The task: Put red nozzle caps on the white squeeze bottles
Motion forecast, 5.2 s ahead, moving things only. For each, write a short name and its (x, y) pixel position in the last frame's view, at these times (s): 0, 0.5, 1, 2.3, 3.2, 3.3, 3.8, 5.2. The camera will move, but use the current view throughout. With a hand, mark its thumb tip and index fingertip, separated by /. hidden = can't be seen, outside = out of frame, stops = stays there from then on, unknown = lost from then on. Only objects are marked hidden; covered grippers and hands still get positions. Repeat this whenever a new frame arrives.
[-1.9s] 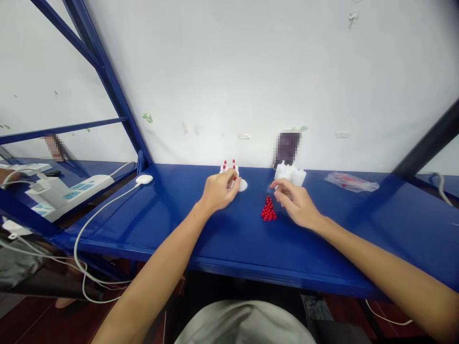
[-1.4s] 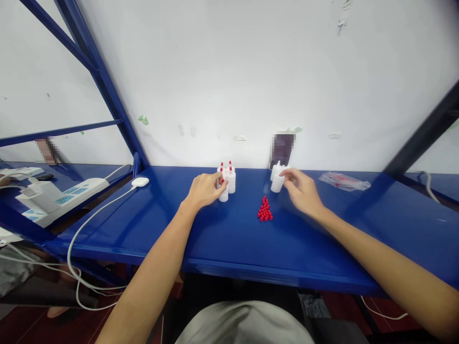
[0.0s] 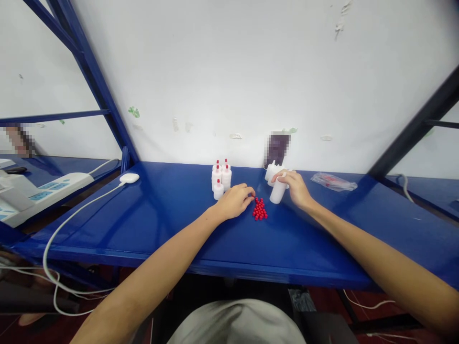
white squeeze bottle: (278, 190) (276, 194) (269, 197) (282, 191) (275, 194) (274, 193) (270, 193) (274, 191)
left hand: (253, 198)/(256, 199) (258, 192)/(259, 191) (260, 198)/(263, 197) (221, 175)/(213, 180) (253, 200)/(261, 198) (252, 200)/(258, 199) (259, 192)/(261, 189) (220, 164)/(215, 167)
right hand: (278, 178)/(273, 184) (267, 189)/(265, 192) (260, 199)/(260, 203) (270, 187)/(274, 195) (270, 181)/(267, 194) (271, 180)/(268, 195) (262, 187)/(261, 196) (272, 181)/(268, 188)

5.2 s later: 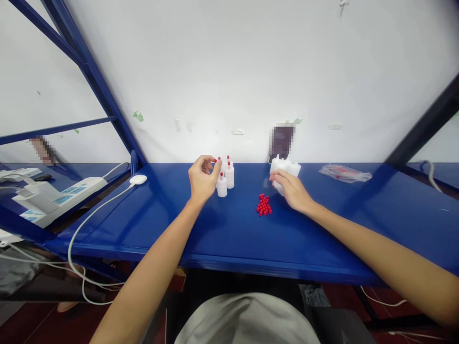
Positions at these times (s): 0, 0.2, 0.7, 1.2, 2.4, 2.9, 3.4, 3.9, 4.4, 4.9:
white squeeze bottle: (278, 185) (279, 184) (278, 185) (277, 186) (275, 186) (274, 187) (274, 187) (272, 190) (272, 193) (271, 194)
red nozzle cap: hidden hidden hidden hidden hidden (259, 198) (255, 196) (257, 189) (264, 187) (262, 188)
left hand: (221, 161)/(217, 164) (220, 163)/(217, 166) (223, 168)/(221, 170) (220, 168)/(216, 168) (252, 196)/(265, 191) (254, 196)/(263, 193) (254, 196)/(256, 196) (257, 191)/(259, 190) (267, 192)/(267, 189) (270, 192)/(268, 189)
right hand: (276, 175)/(272, 183) (276, 175)/(272, 185) (275, 177)/(272, 185) (273, 178)/(271, 187) (270, 178)/(270, 189) (269, 179)/(268, 189) (268, 180)/(267, 189) (266, 183)/(271, 194) (264, 187)/(270, 201) (264, 187)/(268, 202)

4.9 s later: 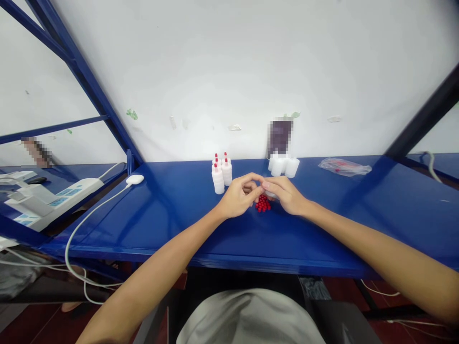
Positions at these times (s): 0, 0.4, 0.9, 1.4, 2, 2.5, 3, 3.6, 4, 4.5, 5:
white squeeze bottle: (269, 190) (265, 192) (233, 188) (231, 188) (228, 187) stops
white squeeze bottle: hidden hidden (280, 181) (276, 181) (274, 183) (266, 187) (261, 190) (276, 183) (275, 184) (276, 190) (278, 195)
red nozzle cap: (260, 184) (247, 185) (236, 186) (232, 184) (229, 182) (229, 182) (228, 180) (228, 177) stops
left hand: (268, 188)/(266, 186) (269, 194)/(271, 191) (237, 187)/(233, 186) (234, 187)/(234, 182) (257, 192)/(258, 191) (263, 193)/(266, 191) (256, 187)/(256, 184) (228, 180)/(223, 178) (228, 181)/(223, 179) (246, 186)/(245, 184) (260, 201)/(267, 190)
right hand: (262, 183)/(266, 198) (260, 188)/(268, 199) (263, 185)/(270, 184) (272, 174)/(267, 181) (269, 178)/(270, 189) (260, 187)/(260, 188) (261, 183)/(260, 186) (259, 185)/(266, 189) (270, 187)/(266, 186) (269, 194)/(266, 193) (261, 193)/(264, 195)

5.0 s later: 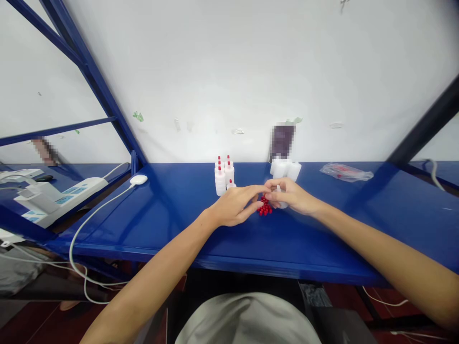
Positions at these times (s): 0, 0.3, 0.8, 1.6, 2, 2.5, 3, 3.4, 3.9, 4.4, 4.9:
white squeeze bottle: (280, 199) (280, 201) (271, 199) (232, 175) hidden hidden hidden hidden hidden hidden hidden
white squeeze bottle: hidden hidden hidden (292, 172) (292, 172) (293, 170) (293, 170) (293, 169) (294, 169) (293, 170) (286, 183)
red nozzle cap: hidden hidden hidden hidden hidden hidden hidden hidden (260, 200) (258, 198) (259, 190)
left hand: (262, 204)/(269, 193) (260, 198)/(265, 192) (266, 203)/(267, 202) (231, 173)/(231, 171) (231, 178)/(228, 174) (229, 178)/(226, 175) (248, 190)/(254, 185) (257, 198)/(264, 196) (259, 200)/(260, 200) (258, 199)/(259, 199) (259, 193)/(259, 192)
right hand: (263, 197)/(266, 198) (263, 194)/(262, 196) (267, 201)/(261, 197) (292, 169)/(293, 161) (305, 156)/(312, 146) (295, 161)/(303, 149) (293, 161)/(299, 150) (293, 161)/(297, 148) (293, 160)/(294, 152) (290, 161)/(292, 154) (285, 168)/(283, 174)

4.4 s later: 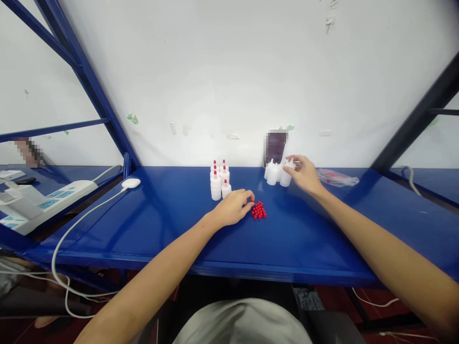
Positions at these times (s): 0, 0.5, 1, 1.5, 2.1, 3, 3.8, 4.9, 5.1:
white squeeze bottle: (286, 175) (279, 187) (270, 192) (267, 197) (267, 199) (279, 188) (273, 188) (270, 189) (270, 190)
red nozzle cap: (253, 203) (254, 194) (256, 191) (258, 194) hidden hidden hidden hidden hidden
left hand: (253, 203)/(254, 204) (253, 198)/(254, 196) (255, 195)/(256, 192) (258, 199)/(260, 196) (258, 204)/(262, 202) (226, 179)/(226, 176) (225, 178)/(224, 173) (253, 204)/(259, 201) (254, 202)/(258, 202)
right hand: (284, 166)/(286, 160) (278, 173)/(277, 179) (260, 194)/(261, 196) (257, 199)/(264, 205) (254, 199)/(260, 208) (263, 189)/(273, 192) (267, 180)/(268, 191) (265, 180)/(260, 186) (263, 182)/(263, 192)

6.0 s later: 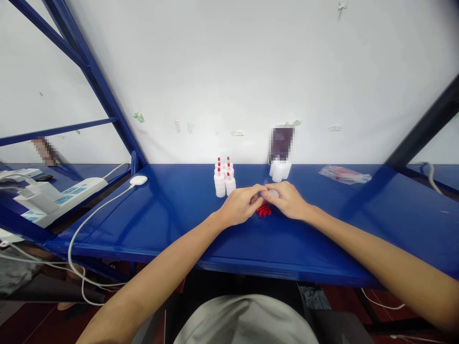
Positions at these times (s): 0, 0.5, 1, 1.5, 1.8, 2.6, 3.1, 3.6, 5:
white squeeze bottle: (271, 194) (276, 188) (278, 186) (277, 190) (278, 195) (281, 201) hidden hidden (277, 195)
left hand: (263, 199)/(267, 195) (237, 172)/(237, 171) (228, 172)/(226, 169) (228, 174)/(225, 169) (230, 174)/(227, 169) (264, 198)/(267, 191) (264, 202)/(263, 200) (264, 205)/(265, 202) (225, 203)/(211, 206)
right hand: (260, 192)/(266, 202) (261, 189)/(269, 195) (269, 183)/(272, 192) (270, 194)/(265, 194) (273, 200)/(266, 199) (264, 192)/(264, 195) (258, 199)/(259, 208) (261, 200)/(266, 213) (269, 201)/(263, 201)

